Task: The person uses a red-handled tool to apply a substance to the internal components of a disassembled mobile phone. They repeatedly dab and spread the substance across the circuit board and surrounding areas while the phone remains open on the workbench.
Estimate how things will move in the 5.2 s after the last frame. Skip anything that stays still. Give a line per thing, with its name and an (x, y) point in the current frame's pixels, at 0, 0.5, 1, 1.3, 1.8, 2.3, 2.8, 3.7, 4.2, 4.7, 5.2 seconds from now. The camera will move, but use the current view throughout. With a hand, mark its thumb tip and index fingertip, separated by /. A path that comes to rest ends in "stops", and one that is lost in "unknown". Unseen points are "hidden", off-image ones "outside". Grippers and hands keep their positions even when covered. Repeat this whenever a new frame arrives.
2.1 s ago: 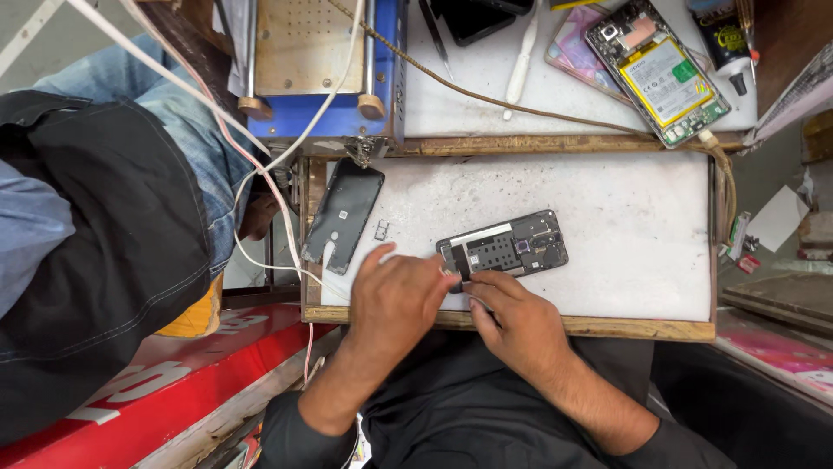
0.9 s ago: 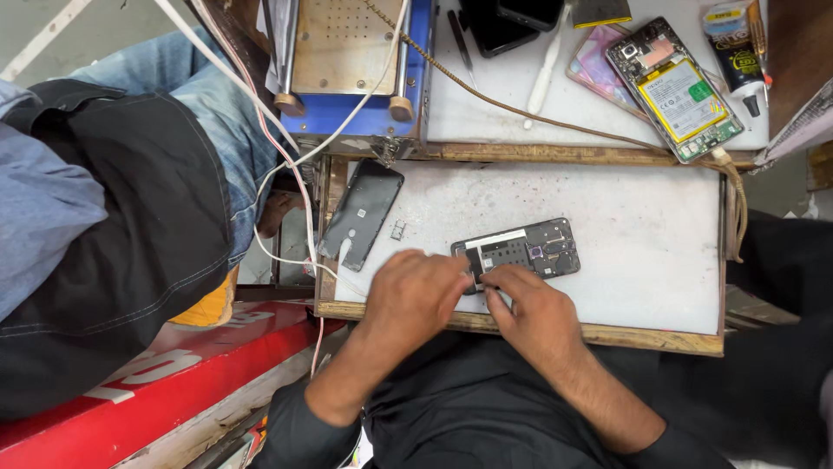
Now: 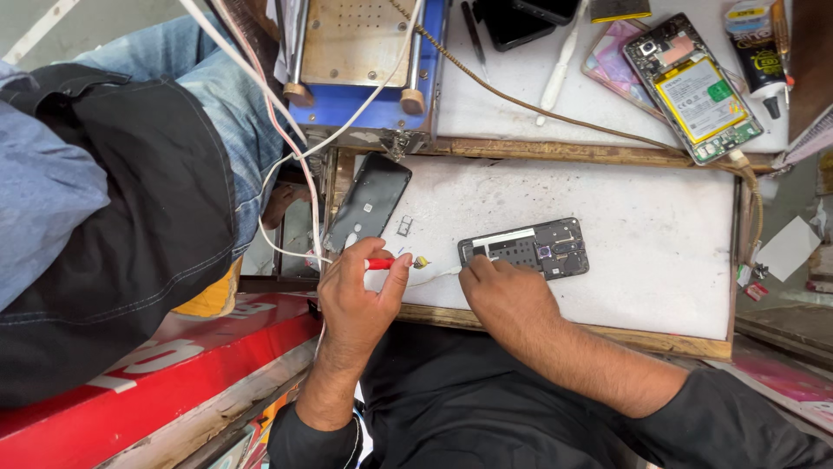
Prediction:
red-handled screwdriver: (384, 263) (371, 265) (366, 266) (388, 269) (406, 275) (413, 284) (435, 271) (436, 281) hidden hidden hidden
left hand: (407, 257)/(380, 242) (394, 258)/(366, 245) (388, 258)/(359, 244) (411, 265)/(382, 247) (428, 273)/(402, 256) (434, 282)/(412, 265) (455, 271)/(434, 249) (456, 283)/(435, 261) (467, 303)/(486, 289) (486, 296)/(504, 280) (470, 293)/(494, 274)
right hand: (487, 296)/(483, 284) (480, 283)/(477, 271) (485, 284)/(484, 278) (482, 291)/(479, 280) (481, 281)/(477, 269) (475, 267)/(481, 254) (489, 254)/(482, 242) (474, 253)/(481, 242) (490, 220)/(477, 213) (535, 299)/(526, 286) (505, 306)/(499, 291)

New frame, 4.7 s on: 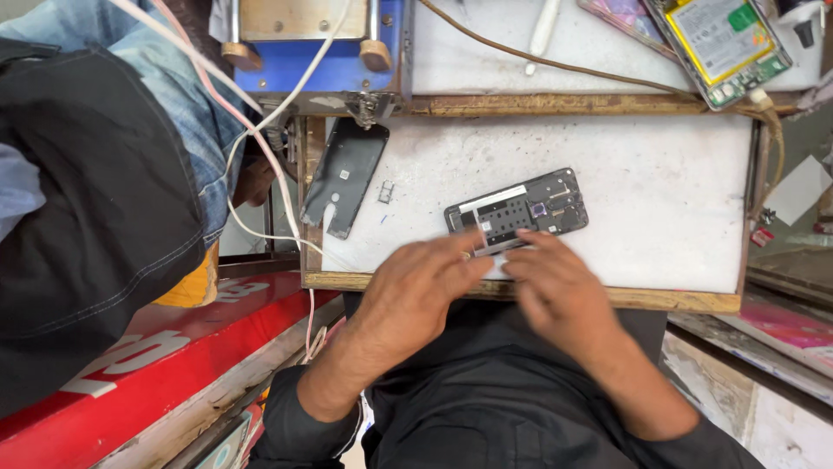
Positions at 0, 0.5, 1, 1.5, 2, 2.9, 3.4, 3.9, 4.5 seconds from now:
red-handled screwdriver: hidden hidden hidden hidden hidden (389, 258) (421, 261) (415, 265) (375, 244)
left hand: (470, 276)/(488, 259) (452, 274)/(477, 252) (448, 265)/(471, 241) (448, 274)/(477, 253) (456, 275)/(481, 253) (412, 252)/(387, 233) (446, 262)/(422, 242) (440, 266)/(416, 247) (393, 238)/(364, 221)
right hand: (525, 275)/(514, 262) (493, 283)/(487, 268) (489, 279)/(483, 259) (487, 276)/(481, 256) (486, 274)/(480, 254) (473, 278)/(463, 260) (501, 259)/(493, 245) (474, 272)/(470, 250) (485, 212)/(468, 196)

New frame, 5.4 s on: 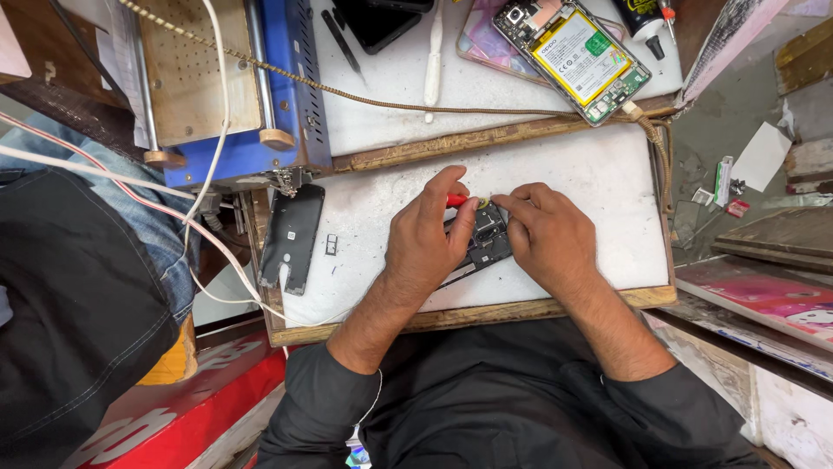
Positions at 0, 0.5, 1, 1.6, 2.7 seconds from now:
red-handled screwdriver: (456, 201) (467, 197) (478, 193) (455, 252) hidden
left hand: (474, 202)/(458, 168) (495, 196)/(490, 175) (497, 191)/(479, 171) (473, 255)/(461, 228) (483, 277)/(519, 257)
right hand: (516, 219)/(497, 198) (511, 219)/(502, 202) (514, 220)/(501, 207) (525, 210)/(508, 196) (507, 271)/(505, 248)

